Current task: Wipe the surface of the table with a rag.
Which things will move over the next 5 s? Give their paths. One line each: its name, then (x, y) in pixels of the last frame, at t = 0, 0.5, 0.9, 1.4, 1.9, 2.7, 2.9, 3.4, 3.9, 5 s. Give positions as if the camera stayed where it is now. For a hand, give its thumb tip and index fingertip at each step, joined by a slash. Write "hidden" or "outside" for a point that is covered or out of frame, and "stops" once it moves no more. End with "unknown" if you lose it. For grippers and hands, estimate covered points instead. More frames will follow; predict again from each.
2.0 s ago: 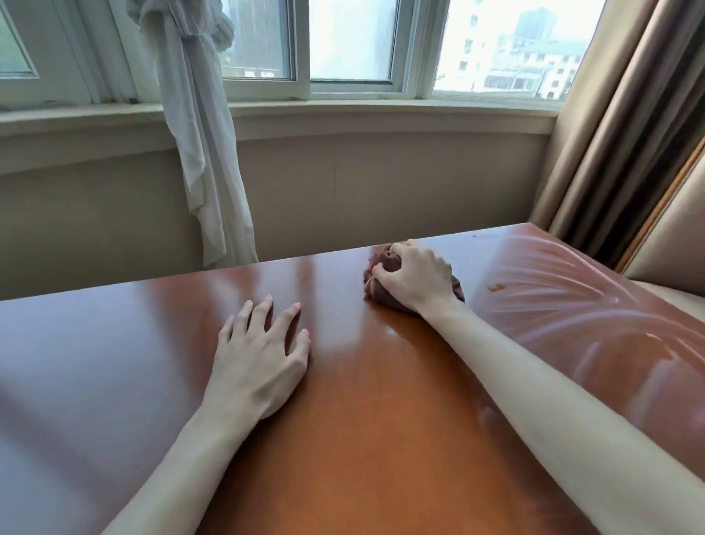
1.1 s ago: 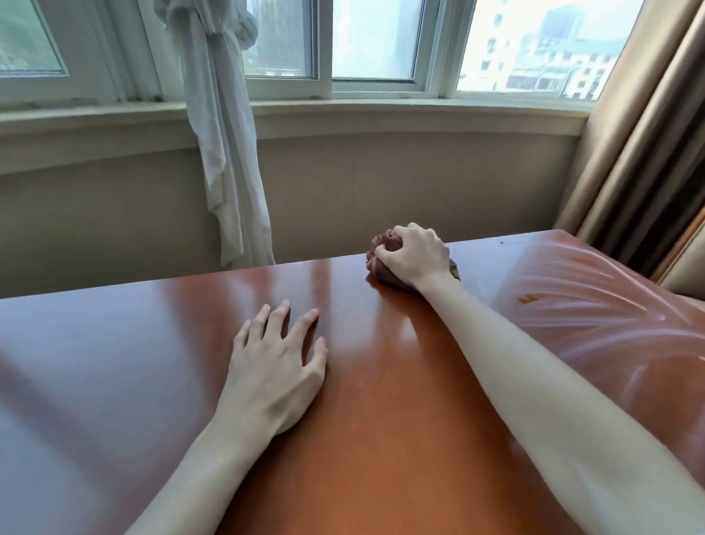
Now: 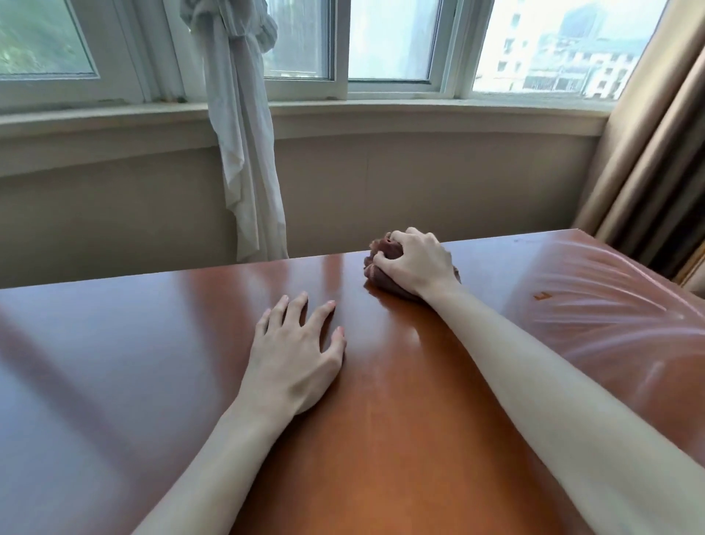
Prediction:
brown cloth rag: (404, 269) (440, 381) (443, 249) (418, 517) (400, 261) (444, 328) (438, 255) (331, 265) (360, 265) (400, 260)
left hand: (341, 328)/(333, 297) (338, 334)/(332, 302) (340, 330)/(332, 295) (340, 336)/(331, 304) (339, 332)/(333, 297) (338, 334)/(332, 299) (342, 330)/(334, 296) (226, 333)/(217, 305) (215, 335)/(204, 306) (214, 334)/(204, 304)
right hand: (379, 256)/(389, 253) (397, 358)/(415, 356) (420, 234)/(430, 235) (357, 505)/(376, 472) (372, 245)/(384, 246) (410, 310)/(424, 309) (412, 241)/(423, 243) (300, 248)/(317, 248) (309, 245)/(338, 247) (368, 245)/(384, 247)

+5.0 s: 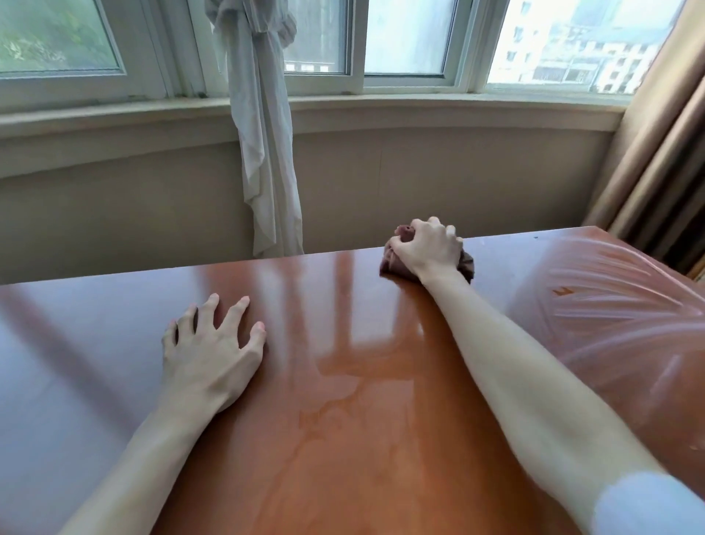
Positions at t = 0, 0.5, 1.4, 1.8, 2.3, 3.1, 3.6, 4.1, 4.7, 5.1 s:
brown cloth rag: (424, 255) (458, 288) (400, 270) outside outside outside outside (639, 417) outside outside
left hand: (258, 323)/(245, 294) (257, 324)/(243, 295) (257, 325)/(244, 297) (290, 372)/(284, 346) outside outside outside outside outside outside
right hand: (394, 241)/(409, 242) (422, 271)/(436, 271) (366, 252)/(382, 253) outside outside outside (546, 514)/(574, 457) (590, 385)/(606, 371) outside outside

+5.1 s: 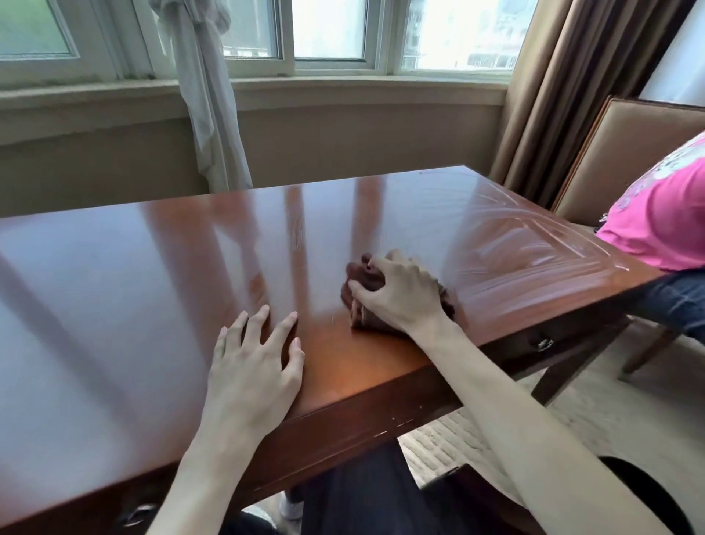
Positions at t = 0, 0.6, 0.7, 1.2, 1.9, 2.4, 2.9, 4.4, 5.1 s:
brown cloth rag: (391, 298) (401, 282) (396, 259) (389, 194) (376, 234) (374, 186) (362, 270) (384, 192) (382, 228)
left hand: (296, 339)/(293, 307) (316, 284)/(312, 270) (326, 262)/(321, 247) (326, 230)/(318, 215) (325, 234)/(319, 217) (326, 229)/(318, 214) (321, 234)/(317, 220) (335, 218)/(326, 203) (335, 219)/(325, 207)
right hand: (348, 283)/(364, 273) (364, 271)/(375, 257) (361, 250)/(372, 237) (364, 187)/(375, 185) (349, 226)/(355, 221) (351, 178)/(361, 180) (334, 267)/(340, 259) (361, 185)/(369, 184) (353, 218)/(362, 218)

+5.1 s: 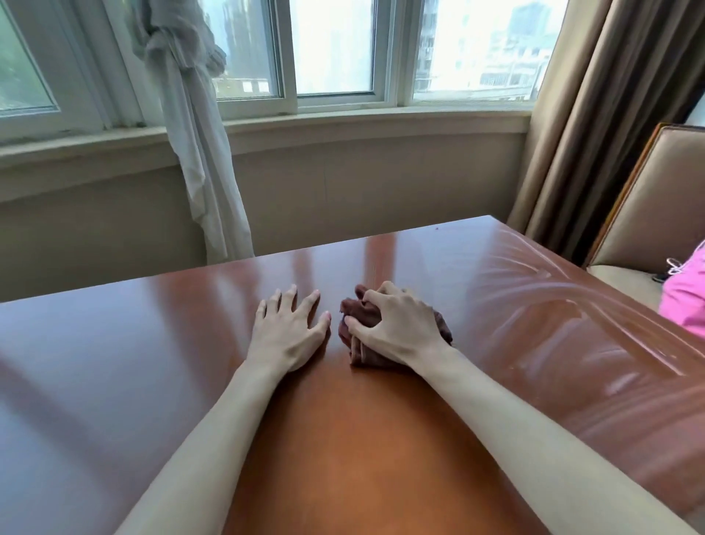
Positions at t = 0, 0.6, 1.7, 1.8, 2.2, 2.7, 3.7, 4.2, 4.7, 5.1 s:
brown cloth rag: (389, 329) (354, 250) (384, 255) (386, 240) (393, 302) (395, 336) (393, 378) (371, 245) (386, 346) (395, 321)
right hand: (348, 319)/(362, 312) (329, 245)/(340, 246) (356, 247)/(366, 243) (360, 233)/(371, 231) (360, 293)/(372, 287) (355, 324)/(368, 316) (348, 360)/(362, 345) (346, 233)/(354, 235) (347, 332)/(361, 323) (357, 308)/(370, 301)

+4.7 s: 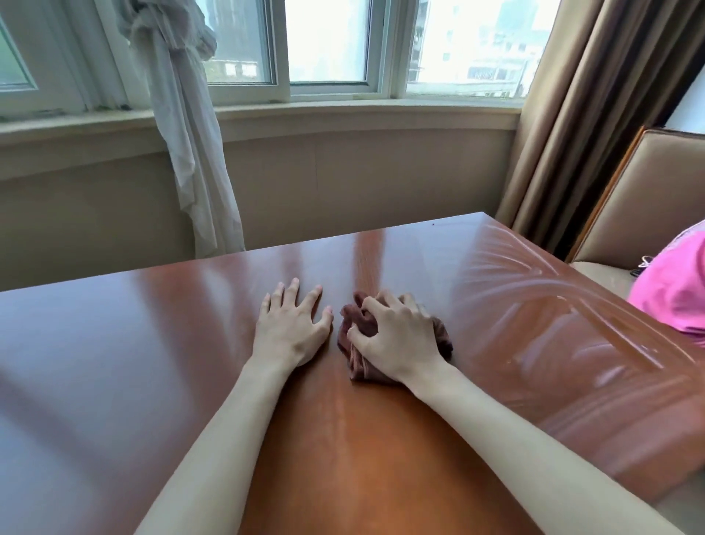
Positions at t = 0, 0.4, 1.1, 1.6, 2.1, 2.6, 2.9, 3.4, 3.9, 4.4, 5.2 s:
brown cloth rag: (389, 340) (396, 315) (402, 311) (409, 322) (400, 244) (421, 378) (389, 284) (388, 234) (401, 377) (409, 238) (397, 339)
left hand: (328, 308)/(317, 286) (326, 310)/(317, 285) (328, 308)/(319, 284) (326, 310)/(318, 285) (329, 306)/(320, 279) (327, 310)/(318, 286) (329, 310)/(319, 286) (326, 302)/(303, 273) (328, 311)/(317, 286) (329, 304)/(318, 278) (329, 311)/(319, 285)
right hand: (352, 326)/(364, 317) (359, 302)/(371, 295) (367, 299)/(378, 295) (374, 307)/(385, 302) (375, 233)/(384, 232) (386, 362)/(394, 354) (355, 269)/(367, 267) (363, 225)/(372, 227) (365, 364)/(371, 353) (385, 228)/(395, 230) (363, 326)/(373, 318)

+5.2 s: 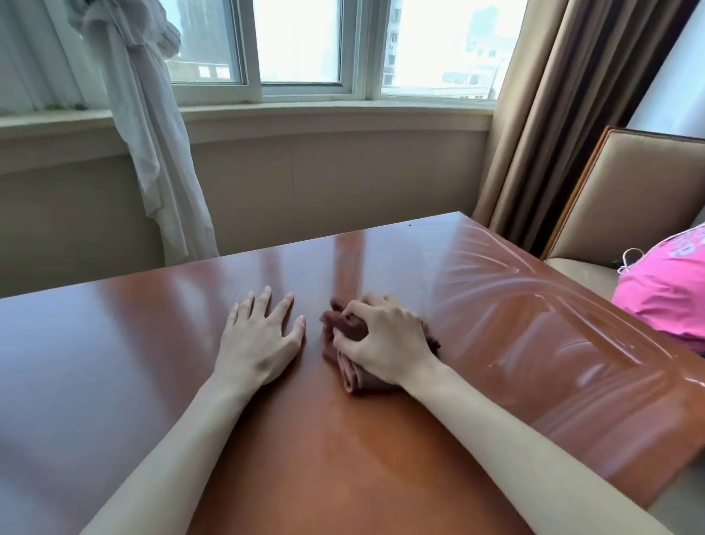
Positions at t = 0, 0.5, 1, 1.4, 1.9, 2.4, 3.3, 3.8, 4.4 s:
brown cloth rag: (372, 346) (383, 236) (360, 352) (381, 245) (336, 351) (272, 387) (248, 381) outside (441, 484)
left hand: (301, 319)/(290, 291) (302, 310)/(290, 283) (301, 318)/(290, 292) (302, 314)/(292, 286) (272, 311)/(282, 297) (157, 430)/(171, 396) (177, 471)/(169, 408) (271, 512)/(266, 439) (266, 528)/(266, 453)
right hand: (336, 334)/(347, 325) (359, 225)/(369, 225) (321, 343)/(332, 332) (353, 234)/(364, 234) (297, 344)/(308, 332) (222, 390)/(243, 369) (193, 386)/(205, 359) outside/(346, 514) (380, 461)/(396, 437)

